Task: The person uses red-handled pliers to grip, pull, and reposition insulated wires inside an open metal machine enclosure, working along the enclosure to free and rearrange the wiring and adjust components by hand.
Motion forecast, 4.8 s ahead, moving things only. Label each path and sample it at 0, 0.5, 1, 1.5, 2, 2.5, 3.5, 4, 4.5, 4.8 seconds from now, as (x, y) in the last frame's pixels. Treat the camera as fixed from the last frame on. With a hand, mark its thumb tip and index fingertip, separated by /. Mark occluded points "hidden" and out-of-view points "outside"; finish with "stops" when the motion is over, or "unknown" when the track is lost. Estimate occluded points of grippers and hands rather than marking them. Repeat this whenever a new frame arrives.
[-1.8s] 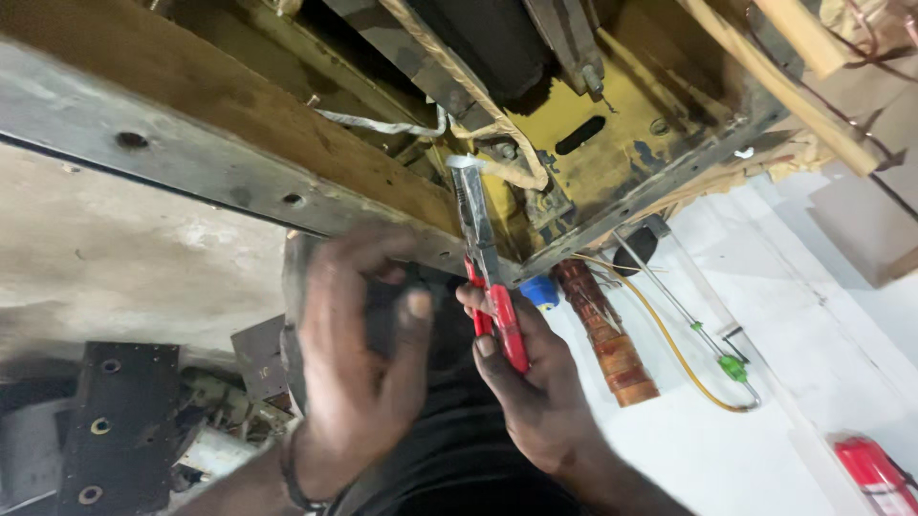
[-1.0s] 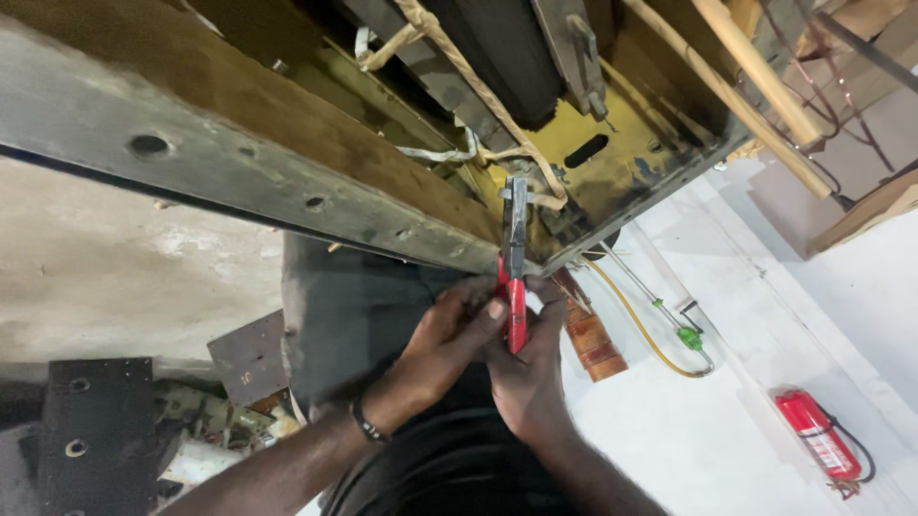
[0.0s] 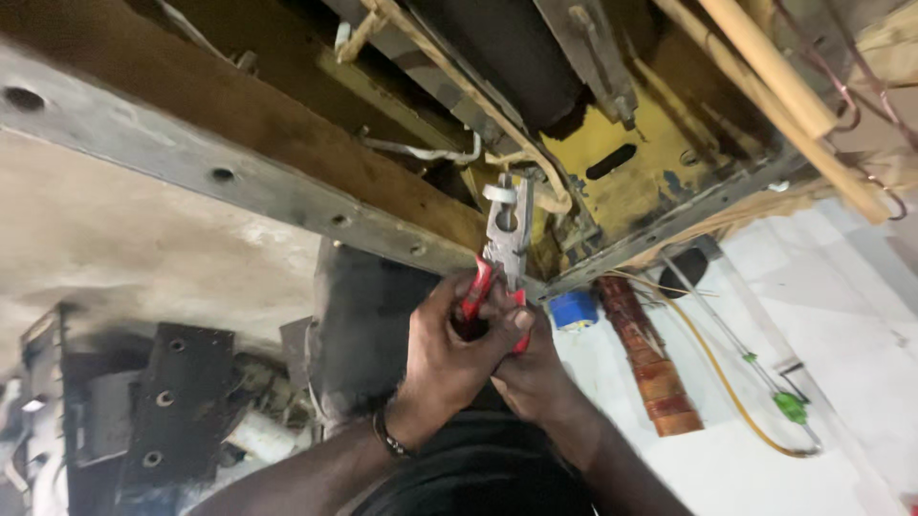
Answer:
red-handled pliers: (503, 258) (489, 231) (556, 304) (639, 256) (622, 233) hidden hidden hidden hidden (617, 235)
tan paper-wrapped wire with looped end: (528, 149) (539, 147) (577, 171) (582, 163) (568, 151) (581, 154) (517, 148) (517, 145) (483, 137) (487, 136)
left hand: (523, 317)/(499, 285) (527, 290)/(491, 274) (461, 238)/(439, 211) (496, 175)/(461, 182) (465, 176)/(439, 195) (487, 174)/(450, 182) (399, 178)/(374, 171) (413, 127)/(401, 125) (404, 140)/(396, 132) (406, 169)/(404, 139)
right hand: (470, 351)/(462, 291) (484, 300)/(452, 261) (567, 378)/(548, 322) (604, 279)/(646, 250) (597, 211)/(652, 202) (671, 251)/(687, 240) (479, 186)/(492, 201) (478, 184)/(478, 170) (481, 207)/(457, 183) (484, 201)/(451, 180)

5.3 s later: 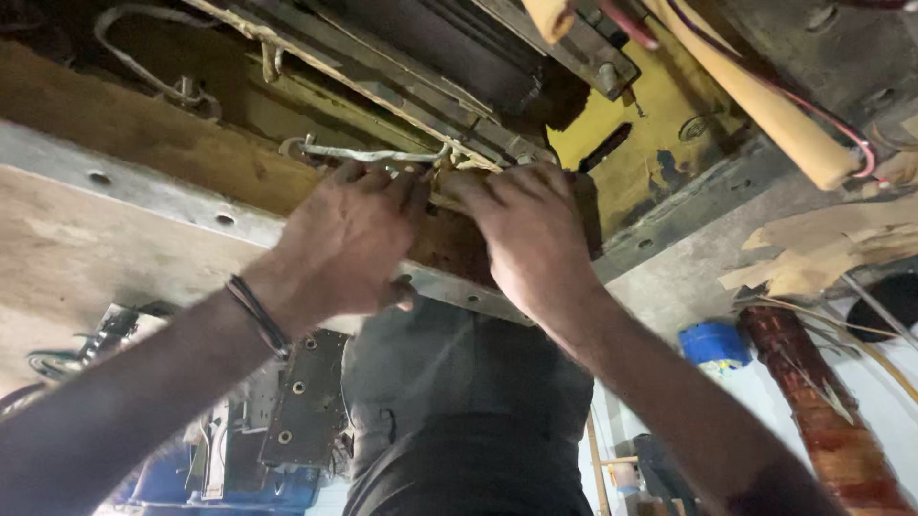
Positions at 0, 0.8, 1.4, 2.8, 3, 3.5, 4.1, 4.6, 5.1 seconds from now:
tan paper-wrapped wire with looped end: (456, 146) (434, 134) (412, 138) (421, 150) (402, 142) (376, 151) (449, 151) (463, 153) (456, 143)
left hand: (416, 301)/(416, 176) (417, 251)/(415, 216) (417, 243)/(419, 213) (383, 278)/(369, 244) (382, 285)/(373, 254) (387, 304)/(377, 253) (334, 125)/(346, 124) (373, 120)/(373, 121) (387, 112)/(402, 90)
right hand: (488, 237)/(456, 169) (510, 203)/(475, 123) (504, 186)/(464, 127) (499, 138)/(473, 137) (484, 134)/(463, 153) (428, 121)/(435, 125) (453, 216)/(433, 205) (476, 236)/(455, 217) (477, 242)/(459, 207)

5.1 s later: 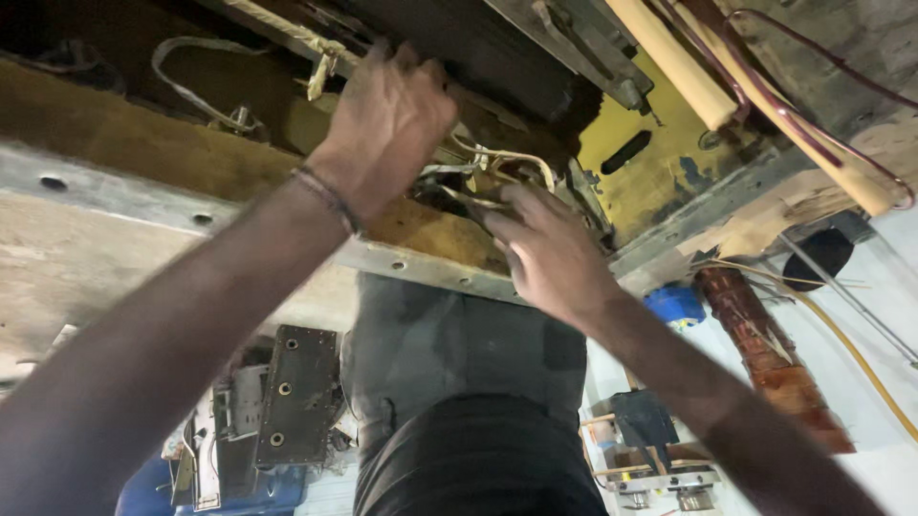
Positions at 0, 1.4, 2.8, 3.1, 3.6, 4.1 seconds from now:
red-handled pliers: hidden (617, 261) (628, 226) (619, 226) (593, 235) (546, 280)
tan paper-wrapped wire with looped end: (488, 152) (443, 176) (425, 116) (473, 149) (475, 158) (469, 159)
left hand: (411, 122)/(424, 99) (293, 141)/(261, 100) (448, 193)/(441, 157) (514, 178)/(518, 151) (532, 298)/(494, 251) (625, 320)/(676, 292)
right hand: (505, 243)/(488, 212) (672, 316)/(664, 293) (708, 268)/(682, 225) (694, 291)/(671, 232) (701, 313)/(674, 252) (565, 384)/(601, 332)

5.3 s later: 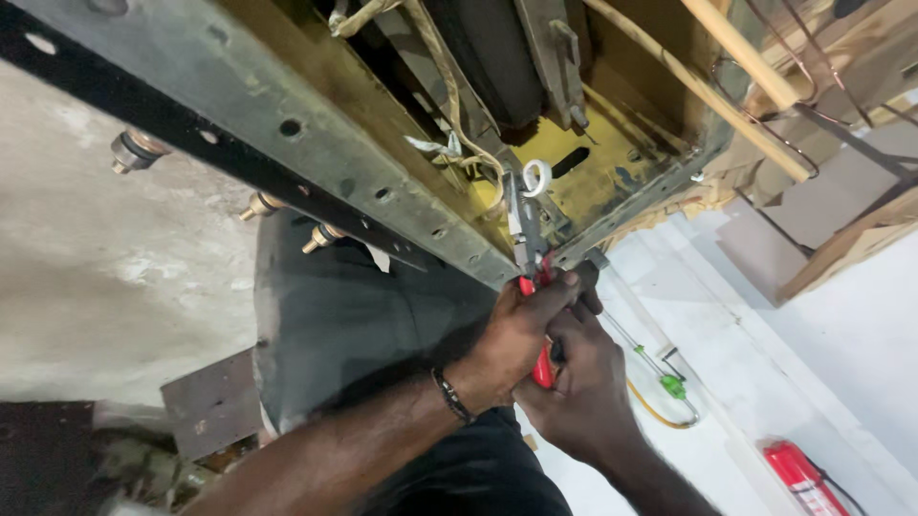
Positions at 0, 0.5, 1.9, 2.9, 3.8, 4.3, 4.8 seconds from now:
red-handled pliers: (529, 265) (500, 263) (562, 236) hidden hidden hidden hidden
tan paper-wrapped wire with looped end: (473, 148) (477, 140) (521, 156) (551, 155) (483, 133) (475, 135) (474, 136)
left hand: (571, 280)/(585, 295) (535, 274)/(545, 301) (495, 64)/(472, 129) (505, 179)/(516, 153) (394, 150)/(393, 144) (413, 192)/(370, 138) (392, 182)/(369, 135)
right hand: (516, 369)/(528, 324) (488, 373)/(495, 317) (529, 258)/(571, 250) (601, 242)/(599, 235) (485, 219)/(431, 195) (510, 227)/(439, 204) (495, 212)/(438, 201)

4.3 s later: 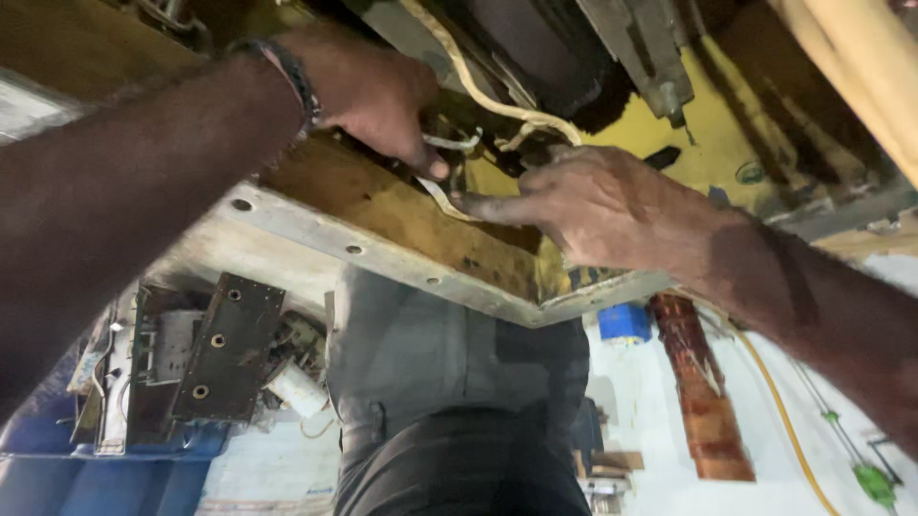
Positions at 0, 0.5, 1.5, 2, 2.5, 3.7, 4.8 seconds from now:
tan paper-wrapped wire with looped end: (516, 113) (518, 115) (509, 107) (493, 101) (497, 109) (479, 112) (470, 106)
left hand: (431, 180)/(403, 111) (421, 164)/(405, 107) (400, 143)/(390, 106) (406, 152)/(406, 108) (419, 147)/(399, 138) (405, 139)/(408, 125) (399, 176)/(407, 135)
right hand: (567, 237)/(464, 198) (544, 216)/(464, 194) (525, 182)/(476, 183) (501, 195)/(487, 192) (499, 188)/(483, 194) (494, 116)/(505, 159) (478, 106)/(505, 161)

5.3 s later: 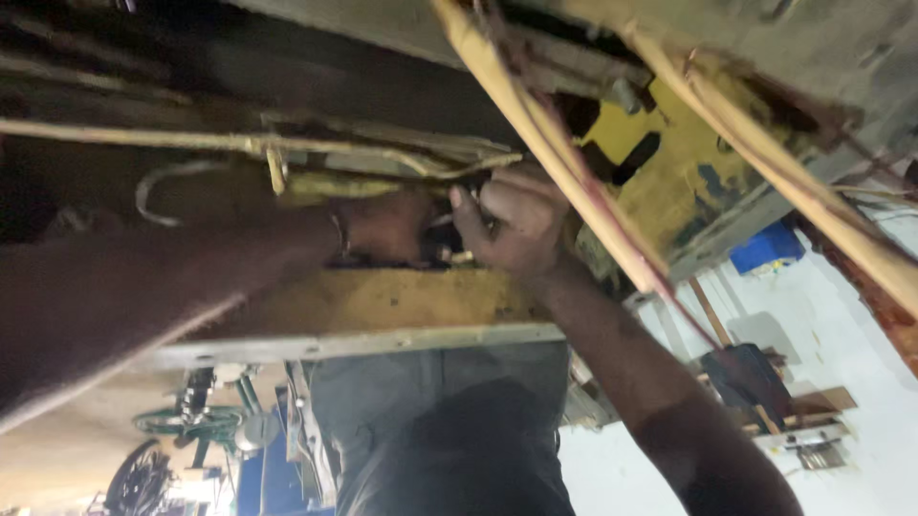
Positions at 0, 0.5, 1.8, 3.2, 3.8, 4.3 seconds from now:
tan paper-wrapped wire with looped end: (452, 172) (447, 175) (420, 161) (414, 157) (440, 175) (439, 172)
left hand: (450, 260)/(440, 228) (453, 251)/(458, 216) (394, 257)/(410, 227) (419, 250)/(411, 213) (417, 230)/(409, 205) (430, 245)/(431, 207)
right hand: (455, 188)/(495, 223) (455, 183)/(504, 219) (433, 171)/(463, 200) (424, 191)/(453, 198) (430, 212)/(476, 234) (455, 156)/(479, 194)

